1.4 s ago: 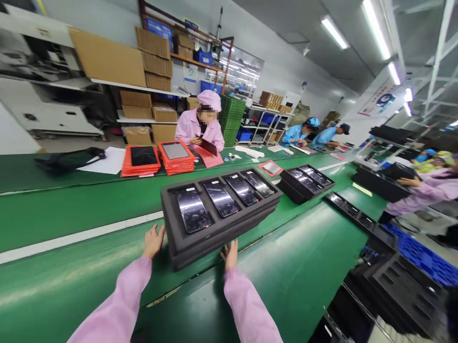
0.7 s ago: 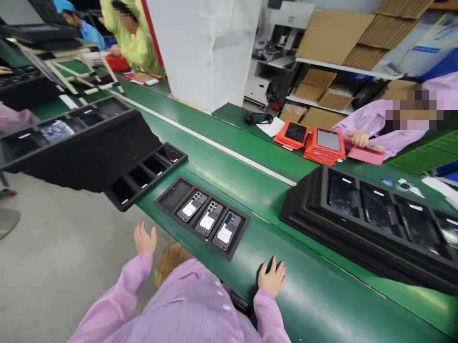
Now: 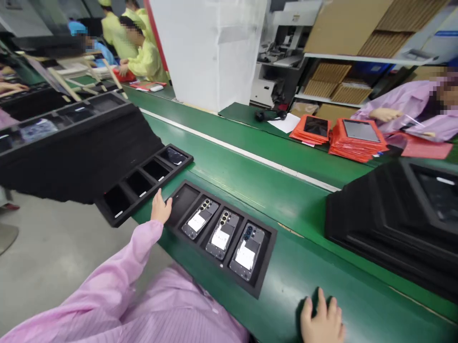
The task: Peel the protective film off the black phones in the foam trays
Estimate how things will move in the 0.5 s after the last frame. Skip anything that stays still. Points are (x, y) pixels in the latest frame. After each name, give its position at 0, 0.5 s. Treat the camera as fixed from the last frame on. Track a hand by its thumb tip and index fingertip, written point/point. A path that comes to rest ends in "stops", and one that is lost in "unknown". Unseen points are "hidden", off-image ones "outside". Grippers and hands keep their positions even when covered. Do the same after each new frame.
left hand: (170, 198)/(162, 189) (213, 188)/(215, 189)
right hand: (305, 300)/(321, 288) (309, 302)/(324, 298)

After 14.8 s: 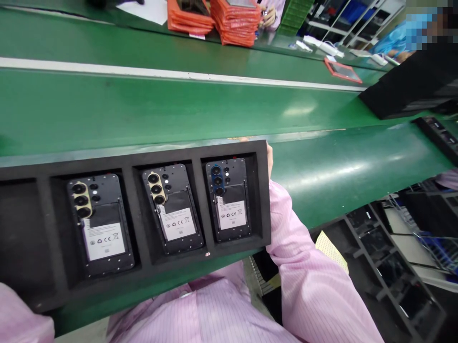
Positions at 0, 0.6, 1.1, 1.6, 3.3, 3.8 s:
black four-slot foam tray: (132, 219) (130, 217) (148, 211) (117, 219) stops
black phone with gold camera rings: (102, 225) (101, 224) (126, 212) (121, 213) (143, 193) (142, 205)
black phone with gold camera rings: (174, 208) (177, 210) (185, 198) (185, 193) (179, 172) (177, 198)
black phone with blue camera rings: (229, 198) (232, 201) (226, 187) (220, 183) (176, 173) (173, 196)
right hand: (262, 136)/(242, 145) (270, 139)/(246, 148) (246, 140)/(249, 127) (212, 187)/(230, 162) (148, 170)/(174, 108) (145, 196)/(169, 144)

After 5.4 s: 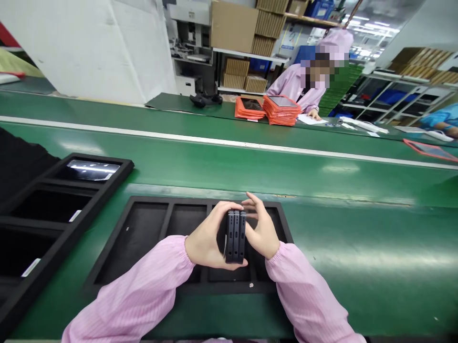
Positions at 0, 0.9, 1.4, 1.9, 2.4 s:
black phone with gold camera rings: (230, 236) (232, 247) (233, 245) (233, 250) (234, 252)
black phone with gold camera rings: (236, 236) (240, 251) (240, 250) (240, 255) (242, 258)
black phone with blue camera rings: (242, 236) (244, 246) (245, 245) (245, 250) (246, 253)
left hand: (245, 267)/(242, 209) (250, 282)/(244, 217) (251, 280)/(245, 216) (253, 283)/(246, 219) (253, 285)/(247, 220)

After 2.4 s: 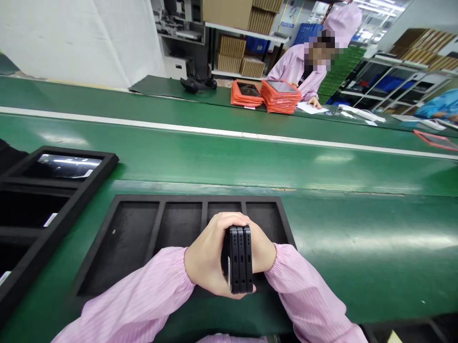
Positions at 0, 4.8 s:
black phone with gold camera rings: (235, 259) (221, 247)
black phone with gold camera rings: (242, 259) (227, 249)
black phone with blue camera rings: (248, 259) (234, 251)
left hand: (256, 298)/(249, 225) (248, 281)/(249, 236)
right hand: (222, 267)/(220, 230) (218, 270)/(217, 221)

